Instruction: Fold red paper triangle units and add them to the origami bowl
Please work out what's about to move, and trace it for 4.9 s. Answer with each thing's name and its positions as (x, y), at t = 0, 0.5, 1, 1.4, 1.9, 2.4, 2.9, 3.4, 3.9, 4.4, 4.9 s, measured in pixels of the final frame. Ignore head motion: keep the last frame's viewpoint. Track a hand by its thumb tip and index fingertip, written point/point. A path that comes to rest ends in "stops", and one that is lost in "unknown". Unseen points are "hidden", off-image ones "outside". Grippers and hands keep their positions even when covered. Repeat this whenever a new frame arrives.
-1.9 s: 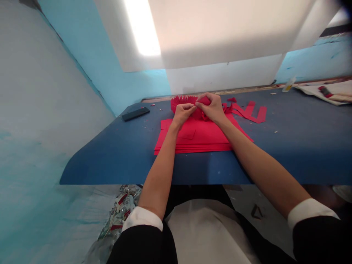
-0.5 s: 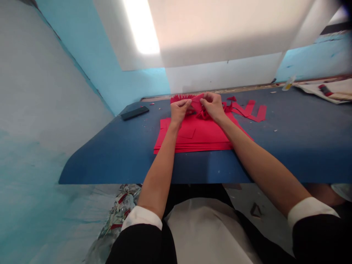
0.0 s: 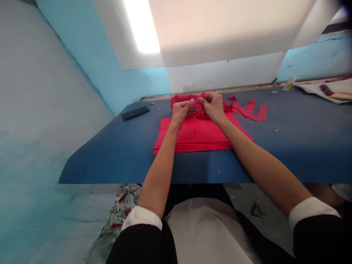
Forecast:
left hand: (198, 97)/(196, 104) (200, 102)/(196, 103) (200, 101)/(196, 104) (199, 101)/(195, 104) (201, 101)/(196, 106) (203, 105)/(198, 108) (194, 100)/(191, 103) (196, 95)/(192, 102) (200, 98)/(194, 104) (198, 98)/(192, 97) (197, 98)/(194, 99)
right hand: (197, 98)/(200, 102) (197, 98)/(202, 102) (195, 98)/(202, 102) (193, 99)/(199, 99) (191, 102)/(197, 105) (196, 91)/(208, 105) (203, 90)/(200, 92) (193, 99)/(195, 101) (192, 96)/(198, 101) (192, 97)/(197, 100) (191, 98)/(198, 103)

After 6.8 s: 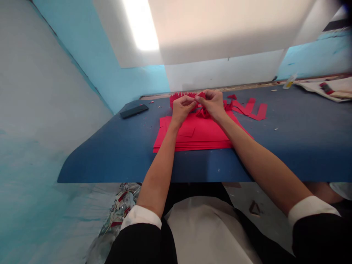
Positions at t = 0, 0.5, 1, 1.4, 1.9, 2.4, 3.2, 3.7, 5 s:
small folded red paper piece: (200, 96) (200, 99) (202, 99) (196, 97) (198, 97) (192, 96) (192, 98) stops
left hand: (200, 99)/(195, 102) (203, 100)/(196, 103) (203, 99)/(196, 103) (199, 95)/(192, 100) (198, 96)/(191, 97) (195, 95)/(191, 93) (195, 93)/(189, 100) unknown
right hand: (193, 95)/(198, 99) (193, 94)/(202, 102) (209, 83)/(201, 99) (192, 96)/(198, 99) (193, 97)/(197, 96) (193, 94)/(197, 96) (192, 97)/(198, 98) (191, 101)/(197, 102) (193, 99)/(198, 102)

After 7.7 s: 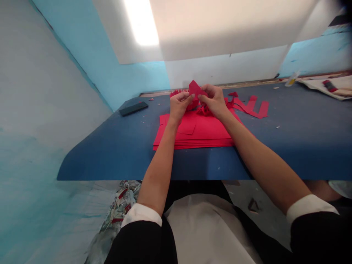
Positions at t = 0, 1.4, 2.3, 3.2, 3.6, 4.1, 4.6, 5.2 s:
small folded red paper piece: (194, 89) (197, 97) (197, 94) (195, 92) (197, 92) stops
left hand: (198, 91)/(192, 98) (194, 90)/(192, 94) (194, 90)/(191, 95) (191, 87)/(188, 96) (194, 88)/(191, 98) (194, 89)/(192, 97) (194, 87)/(192, 99) (197, 89)/(191, 98)
right hand: (192, 93)/(199, 95) (192, 92)/(199, 93) (193, 91)/(203, 97) (193, 90)/(202, 95) (192, 92)/(202, 96) (194, 91)/(204, 98) (194, 92)/(204, 98) (196, 88)/(203, 93)

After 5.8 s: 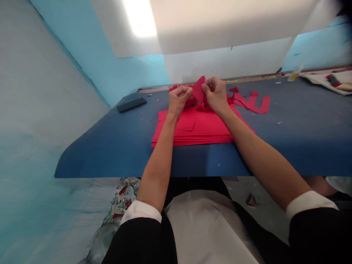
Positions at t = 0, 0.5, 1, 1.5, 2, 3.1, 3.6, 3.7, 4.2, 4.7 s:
small folded red paper piece: (199, 89) (202, 90) (204, 93) (204, 93) (205, 94) (199, 83) (202, 84) (202, 84) (202, 85) (197, 86)
left hand: (194, 85)/(192, 93) (199, 86)/(194, 96) (203, 89)/(195, 100) (204, 89)/(196, 99) (204, 90)/(193, 98) (198, 87)/(194, 87) (196, 86)/(195, 88) (196, 86)/(195, 89) (201, 88)/(196, 89) (197, 86)/(191, 89)
right hand: (196, 81)/(204, 88) (193, 81)/(199, 90) (198, 79)/(201, 91) (203, 73)/(204, 91) (211, 70)/(209, 88) (191, 87)/(197, 88) (193, 83)/(199, 89) (193, 83)/(198, 88) (195, 84)/(201, 81) (190, 88)/(199, 83)

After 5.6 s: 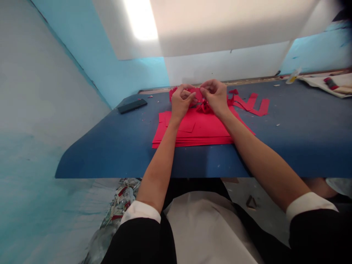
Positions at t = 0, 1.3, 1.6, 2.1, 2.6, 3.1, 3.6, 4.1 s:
left hand: (200, 86)/(193, 89) (199, 88)/(190, 91) (198, 96)/(196, 93) (197, 89)/(192, 92) (195, 84)/(192, 92) (197, 88)/(193, 93) (201, 91)/(195, 86) (202, 91)/(196, 97)
right hand: (195, 86)/(200, 88) (195, 87)/(197, 86) (189, 96)/(194, 91) (189, 92)/(198, 90) (191, 89)/(199, 93) (191, 91)/(199, 90) (190, 89)/(199, 96) (193, 86)/(203, 96)

